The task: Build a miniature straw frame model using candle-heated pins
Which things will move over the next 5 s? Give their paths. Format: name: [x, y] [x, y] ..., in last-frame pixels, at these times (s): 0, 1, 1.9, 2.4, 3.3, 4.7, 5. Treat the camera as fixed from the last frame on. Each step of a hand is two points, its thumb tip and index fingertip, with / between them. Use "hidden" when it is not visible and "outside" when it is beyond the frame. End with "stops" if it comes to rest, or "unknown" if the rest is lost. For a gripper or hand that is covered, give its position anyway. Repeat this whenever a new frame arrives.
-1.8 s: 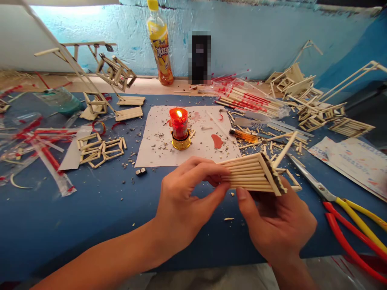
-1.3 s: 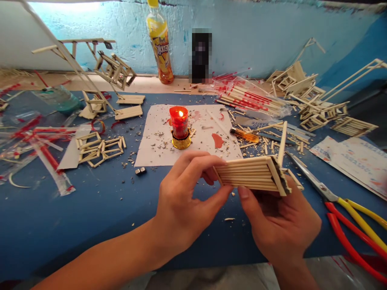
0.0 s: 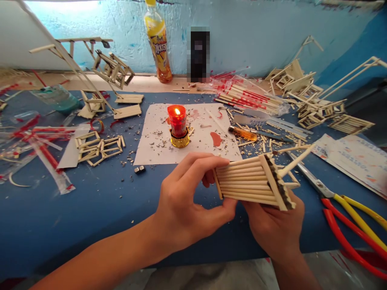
stick stand with slatted base and L-shaped arm: [253, 181] [224, 158] [213, 158] [205, 168] [213, 164] [202, 168] [203, 167]
left hand: [225, 192]/[232, 164] [224, 185]/[225, 168] [219, 182]/[214, 157] [224, 191]/[216, 159] [223, 187]/[223, 165] [218, 172]/[216, 165] [216, 168]/[215, 167]
right hand: [234, 189]/[232, 181] [228, 173]/[223, 167] [223, 174]/[216, 167] [223, 176]/[216, 170] [228, 177]/[222, 178] [221, 179]/[215, 176] [221, 180]/[213, 176]

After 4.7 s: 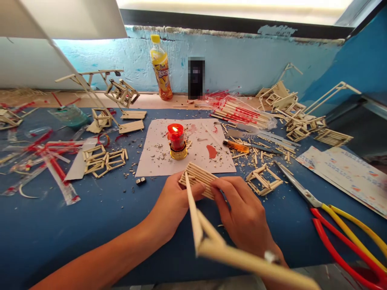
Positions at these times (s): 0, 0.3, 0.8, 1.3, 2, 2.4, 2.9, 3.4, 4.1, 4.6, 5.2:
stick stand with slatted base and L-shaped arm: [198, 180] [199, 179] [197, 182] [198, 181] [198, 178] [199, 178] [199, 179] [202, 180] [210, 175] [209, 176] [207, 181]
left hand: [212, 183]/[211, 177] [210, 180]/[210, 179] [207, 181]/[208, 182] [206, 181]/[206, 179] [208, 182]/[209, 183] [209, 185]/[208, 184] [210, 184]/[211, 182] [211, 185]/[215, 184] [221, 184]/[220, 179] [221, 181]/[219, 178] [221, 186]/[219, 184]
right hand: [216, 190]/[210, 187] [215, 190]/[208, 187] [211, 190]/[207, 196] [214, 191]/[211, 194] [215, 190]/[212, 194] [215, 190]/[213, 195] [214, 189]/[211, 194] [215, 189]/[212, 191] [217, 193]/[213, 183] [218, 193]/[213, 181] [217, 194]/[215, 184]

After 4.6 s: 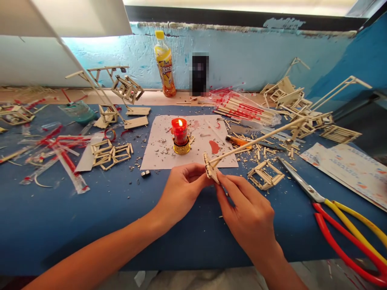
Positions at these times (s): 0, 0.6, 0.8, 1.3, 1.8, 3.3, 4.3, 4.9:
stick stand with slatted base and L-shaped arm: [211, 168] [210, 173] [211, 168] [229, 169] [229, 169] [226, 173] [236, 163] [218, 170]
left hand: [223, 172]/[221, 171] [223, 177]/[221, 176] [218, 176]/[220, 179] [220, 178]/[222, 172] [220, 178]/[223, 175] [220, 183]/[221, 180] [205, 190]/[213, 194] [240, 186]/[232, 174]
right hand: [220, 185]/[215, 174] [219, 185]/[217, 176] [223, 182]/[222, 175] [231, 182]/[232, 181] [230, 184]/[232, 185] [230, 186]/[228, 187] [240, 176]/[244, 181] [233, 183]/[230, 179]

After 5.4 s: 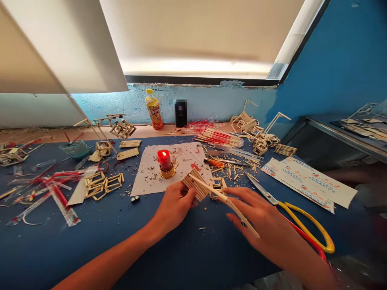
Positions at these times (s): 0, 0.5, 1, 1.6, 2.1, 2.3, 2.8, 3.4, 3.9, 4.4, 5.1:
stick stand with slatted base and L-shaped arm: [197, 184] [194, 182] [189, 180] [185, 180] [185, 183] [185, 183] [187, 186] [187, 187] [191, 189] [201, 202] [213, 217]
small open stick cube frame: [217, 188] [222, 192] [224, 211] [225, 212] [224, 207] [224, 208] [206, 189] [202, 192] [214, 185] [222, 191] [240, 204]
left hand: [197, 187]/[199, 197] [196, 186]/[197, 196] [191, 183]/[193, 193] [187, 181]/[190, 191] [187, 183]/[189, 193] [187, 183]/[190, 192] [192, 187]/[193, 198] [192, 189]/[193, 200] [194, 190]/[195, 201] [209, 216]/[212, 215] [203, 223]/[213, 240]
right hand: [228, 210]/[215, 199] [225, 189]/[225, 197] [227, 182]/[211, 183] [252, 224]/[212, 186] [256, 236]/[214, 178] [252, 234]/[213, 179] [210, 191]/[196, 176] [214, 187]/[196, 178] [232, 175]/[207, 172] [241, 178]/[210, 179] [262, 187]/[226, 195]

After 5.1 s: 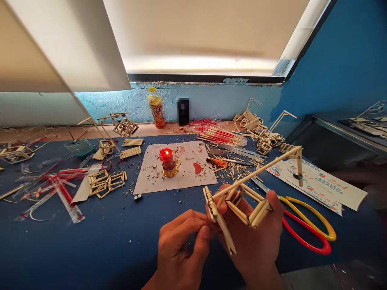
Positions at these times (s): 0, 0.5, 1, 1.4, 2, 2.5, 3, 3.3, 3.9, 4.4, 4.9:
stick stand with slatted base and L-shaped arm: [218, 217] [220, 214] [200, 187] [195, 185] [197, 188] [193, 192] [186, 194] [178, 205] [184, 210] stops
small open stick cube frame: [247, 205] [247, 203] [217, 192] [208, 191] [221, 209] [222, 203] [203, 203] [196, 200] [195, 196] [184, 199] [189, 194]
left hand: [207, 223]/[217, 240] [202, 239]/[198, 236] [216, 192]/[219, 201] [209, 186]/[212, 188] [202, 193]/[203, 195] [202, 198]/[200, 192] [195, 199]/[189, 186] [185, 202]/[183, 206] [177, 211]/[178, 197] [180, 215]/[181, 205] [182, 222]/[182, 205]
right hand: [269, 187]/[231, 195] [273, 186]/[233, 191] [232, 180]/[210, 183] [217, 183]/[216, 176] [227, 231]/[223, 225] [245, 230]/[221, 202] [213, 208]/[201, 202] [203, 200]/[195, 187] [195, 199]/[196, 191] [180, 195]/[182, 188] [189, 187]/[188, 187]

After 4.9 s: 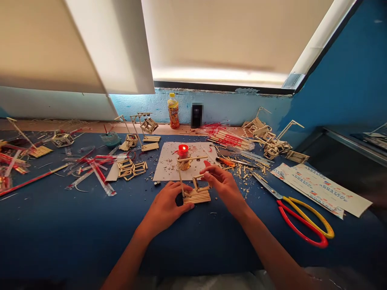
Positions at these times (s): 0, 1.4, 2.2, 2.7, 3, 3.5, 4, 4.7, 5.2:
small open stick cube frame: [201, 183] [195, 181] [195, 179] [193, 180] [194, 179] [196, 181] [207, 207] [216, 206] [215, 208]
left hand: [194, 203]/[194, 191] [193, 206]/[194, 192] [192, 205]/[194, 193] [192, 204]/[194, 193] [192, 205]/[194, 193] [193, 204]/[194, 194] [193, 205]/[194, 192] [185, 201]/[178, 182] [212, 207]/[216, 194]
right hand: [203, 173]/[202, 174] [198, 169]/[193, 173] [197, 168]/[192, 170] [196, 168]/[191, 170] [197, 166]/[192, 168] [195, 168]/[192, 168] [211, 174]/[202, 173] [213, 216]/[215, 191] [231, 215]/[224, 205]

